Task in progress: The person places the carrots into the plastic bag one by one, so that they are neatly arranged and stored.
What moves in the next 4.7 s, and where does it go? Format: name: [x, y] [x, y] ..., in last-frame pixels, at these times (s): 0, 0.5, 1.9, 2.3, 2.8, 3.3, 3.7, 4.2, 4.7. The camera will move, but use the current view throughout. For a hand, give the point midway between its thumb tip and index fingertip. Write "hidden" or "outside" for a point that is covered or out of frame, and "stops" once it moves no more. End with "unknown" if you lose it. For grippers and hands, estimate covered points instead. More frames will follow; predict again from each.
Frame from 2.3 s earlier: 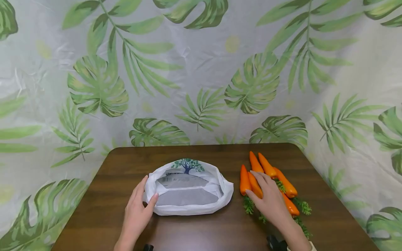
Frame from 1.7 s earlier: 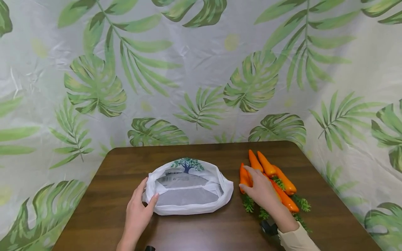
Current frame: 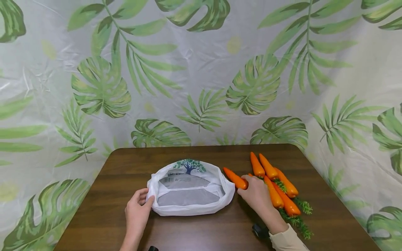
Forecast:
orange carrot with green top: [236, 179] [239, 174] [226, 166] [212, 167] [199, 175] [186, 186] [182, 197] [182, 202] [183, 202]
right hand: [243, 182] [247, 177] [235, 169] [223, 171] [209, 178] [198, 186] [195, 193] [195, 198] [195, 192]

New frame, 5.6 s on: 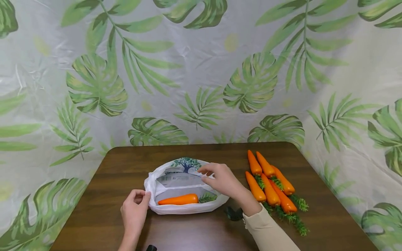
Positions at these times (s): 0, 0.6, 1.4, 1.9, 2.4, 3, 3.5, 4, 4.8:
orange carrot with green top: [255, 188] [255, 188] [255, 188] [251, 188] [246, 186] [243, 187] [241, 185] [242, 183] [241, 175]
right hand: [202, 174] [223, 171] [250, 178] [250, 184] [247, 186] [245, 190] [245, 189] [245, 186] [244, 178]

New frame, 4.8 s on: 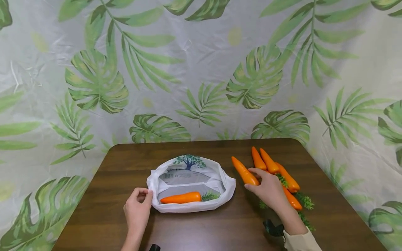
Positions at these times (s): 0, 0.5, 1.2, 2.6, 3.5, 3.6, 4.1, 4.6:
orange carrot with green top: [245, 173] [239, 168] [225, 163] [187, 174] [180, 190] [179, 192] stops
right hand: [248, 176] [243, 171] [230, 167] [196, 177] [189, 188] stops

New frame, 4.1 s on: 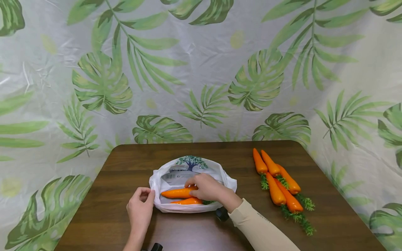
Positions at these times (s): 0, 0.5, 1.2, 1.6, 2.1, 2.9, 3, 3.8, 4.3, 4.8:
orange carrot with green top: [259, 162] [259, 162] [259, 162] [259, 162] [259, 162] [259, 162] [259, 162] [258, 160] [251, 162] [249, 162]
right hand: [190, 189] [191, 189] [192, 184] [198, 176] [223, 165] [255, 158] [257, 158] [258, 161] [255, 165] [254, 166]

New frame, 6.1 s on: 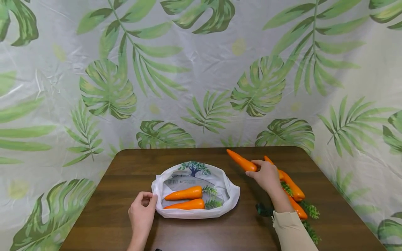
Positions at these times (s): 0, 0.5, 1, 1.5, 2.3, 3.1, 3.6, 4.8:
orange carrot with green top: [242, 162] [230, 162] [218, 162] [204, 166] [186, 177] [183, 187] stops
right hand: [251, 166] [239, 165] [227, 164] [215, 167] [197, 177] [195, 184] [194, 182] [201, 168]

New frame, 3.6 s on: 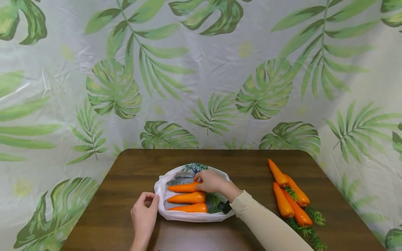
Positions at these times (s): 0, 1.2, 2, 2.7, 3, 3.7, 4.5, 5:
right hand: [197, 184] [205, 170] [238, 165] [273, 176] [283, 180] [296, 184] [302, 193] [303, 190]

